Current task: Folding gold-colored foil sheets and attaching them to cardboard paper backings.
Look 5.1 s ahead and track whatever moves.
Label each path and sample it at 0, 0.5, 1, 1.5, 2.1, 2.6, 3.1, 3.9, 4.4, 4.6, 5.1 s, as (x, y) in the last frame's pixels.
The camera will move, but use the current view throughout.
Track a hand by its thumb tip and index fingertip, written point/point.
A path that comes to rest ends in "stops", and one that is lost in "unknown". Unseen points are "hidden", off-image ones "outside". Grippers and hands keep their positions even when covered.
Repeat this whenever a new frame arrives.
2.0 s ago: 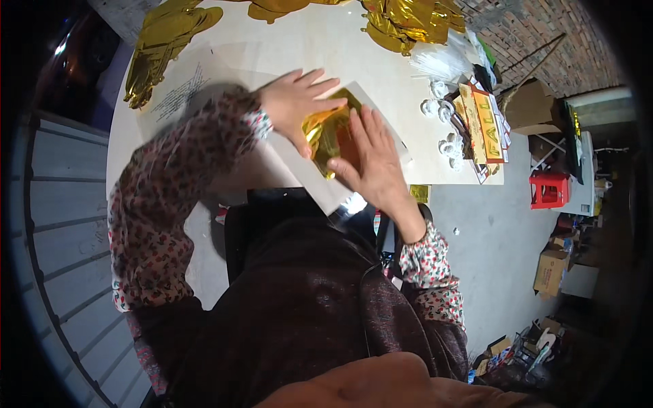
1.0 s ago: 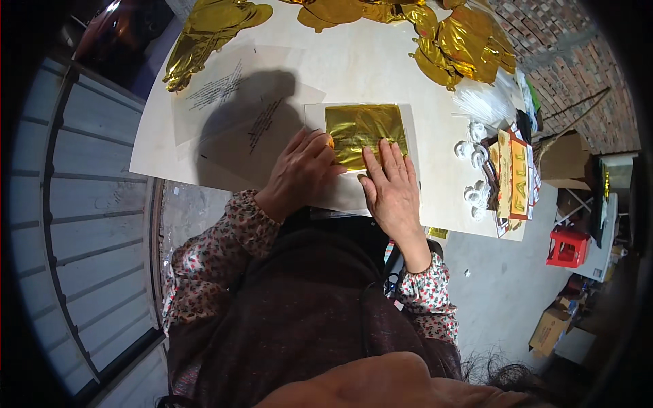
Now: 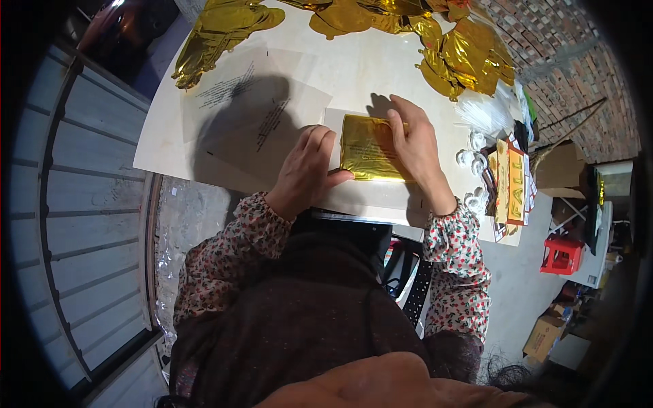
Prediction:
folded gold foil on cardboard backing in clear bag: (371, 158) (373, 161) (368, 155) (374, 160) (374, 160) (361, 218) (365, 206) (381, 165) (383, 144) stops
left hand: (345, 175)/(337, 134) (344, 177)/(343, 140) (365, 166)/(354, 114) (313, 135)/(309, 104) (326, 203)/(329, 215) (302, 229)/(309, 234) (322, 210)/(322, 220) (374, 182)/(390, 159) (378, 169)/(391, 139) (380, 163)/(391, 132) (379, 164)/(391, 131)
right hand: (392, 111)/(394, 96) (373, 128)/(385, 98) (377, 163)/(398, 125) (438, 191)/(446, 170) (429, 226)/(426, 224) (406, 240)/(400, 241) (403, 228)/(399, 236) (404, 214)/(420, 192) (421, 217)/(421, 209) (427, 213)/(423, 203) (431, 210)/(430, 201)

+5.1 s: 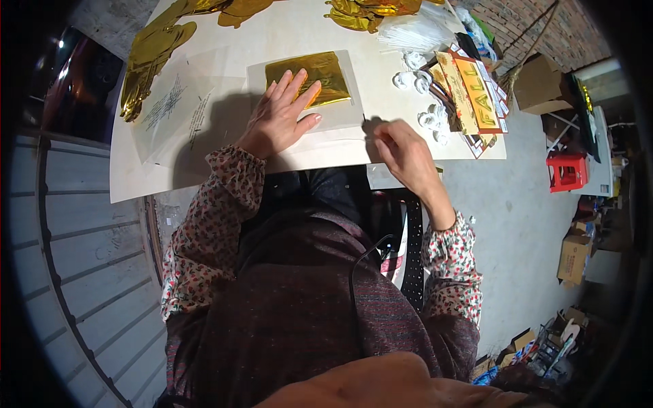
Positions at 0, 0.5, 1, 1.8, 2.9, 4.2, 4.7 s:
folded gold foil on cardboard backing in clear bag: (310, 94) (311, 95) (308, 102) (310, 127) (310, 123) (318, 128) (432, 226)
left hand: (317, 118)/(317, 83) (318, 117)/(316, 84) (298, 188)/(305, 144) (270, 185)/(270, 178) (265, 174)/(263, 173) (290, 181)/(298, 160) (382, 253)/(397, 230)
right hand: (385, 143)/(379, 135) (409, 258)/(406, 248) (473, 222)/(480, 209) (369, 173)/(367, 162) (371, 154)/(375, 155) (367, 170)/(354, 145) (482, 263)/(483, 257)

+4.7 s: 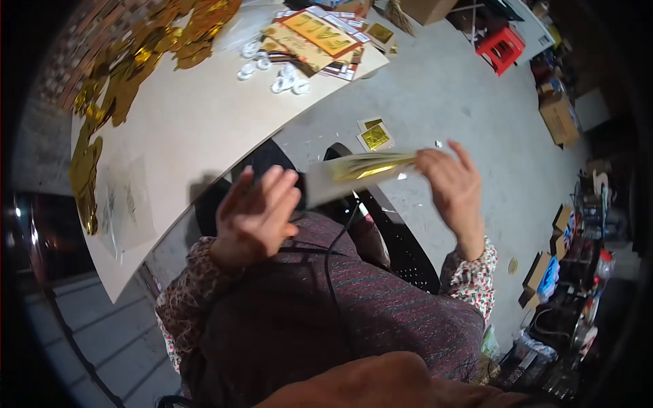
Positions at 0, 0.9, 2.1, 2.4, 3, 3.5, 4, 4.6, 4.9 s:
folded gold foil on cardboard backing in clear bag: (362, 171) (388, 146) (388, 146) hidden hidden hidden hidden hidden hidden
gold foil letter A balloon: hidden hidden hidden hidden (110, 103) (127, 92) (112, 93) (139, 72) (129, 67)
left hand: (296, 221)/(291, 191) (226, 197)/(230, 188) (205, 180)/(193, 161) (166, 222)/(158, 209) (139, 243)/(122, 233) (117, 240)/(107, 232) (119, 153)/(111, 138) (116, 128)/(117, 114) (141, 75)/(137, 66)
right hand: (426, 169)/(420, 161) (371, 206)/(372, 199) (402, 143)/(400, 131) (245, 97)/(252, 97) (124, 173)/(115, 153) (137, 93)/(143, 69) (136, 82)/(140, 82) (146, 64)/(154, 54) (144, 49)/(147, 52)

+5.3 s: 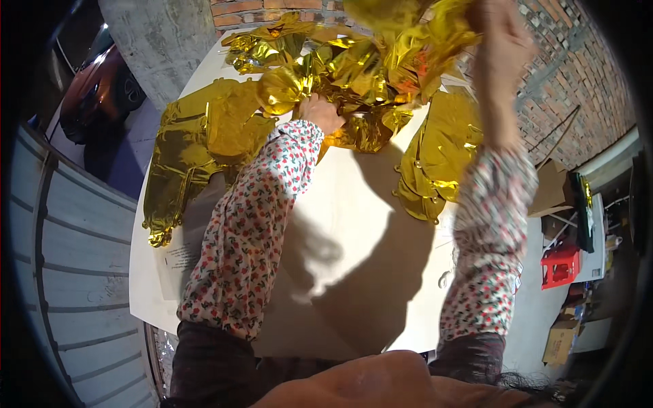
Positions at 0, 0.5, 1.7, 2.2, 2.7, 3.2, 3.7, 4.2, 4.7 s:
gold foil letter A balloon: (413, 41) (366, 291) (361, 259) (377, 248) (364, 285) (358, 288) (348, 298) (384, 301) (384, 301)
gold foil letter balloon: (441, 151) (441, 151) (441, 151) (441, 151) (441, 151) (441, 151) (441, 151) (442, 139) (451, 138)
left hand: (346, 117)/(334, 111) (289, 191)/(291, 174) (317, 285)/(320, 243) (338, 246)/(349, 230) (263, 319)/(268, 312) (280, 321)/(282, 301) (299, 332)/(302, 296) (331, 298)/(343, 269) (418, 146)/(413, 158)
right hand: outside/(447, 14) (353, 336)/(354, 324) (376, 274)/(375, 249) (376, 274)/(373, 251) (375, 288)/(376, 260) (370, 314)/(378, 285) (381, 309)/(384, 283) (430, 170)/(429, 169) (435, 170)/(439, 168)

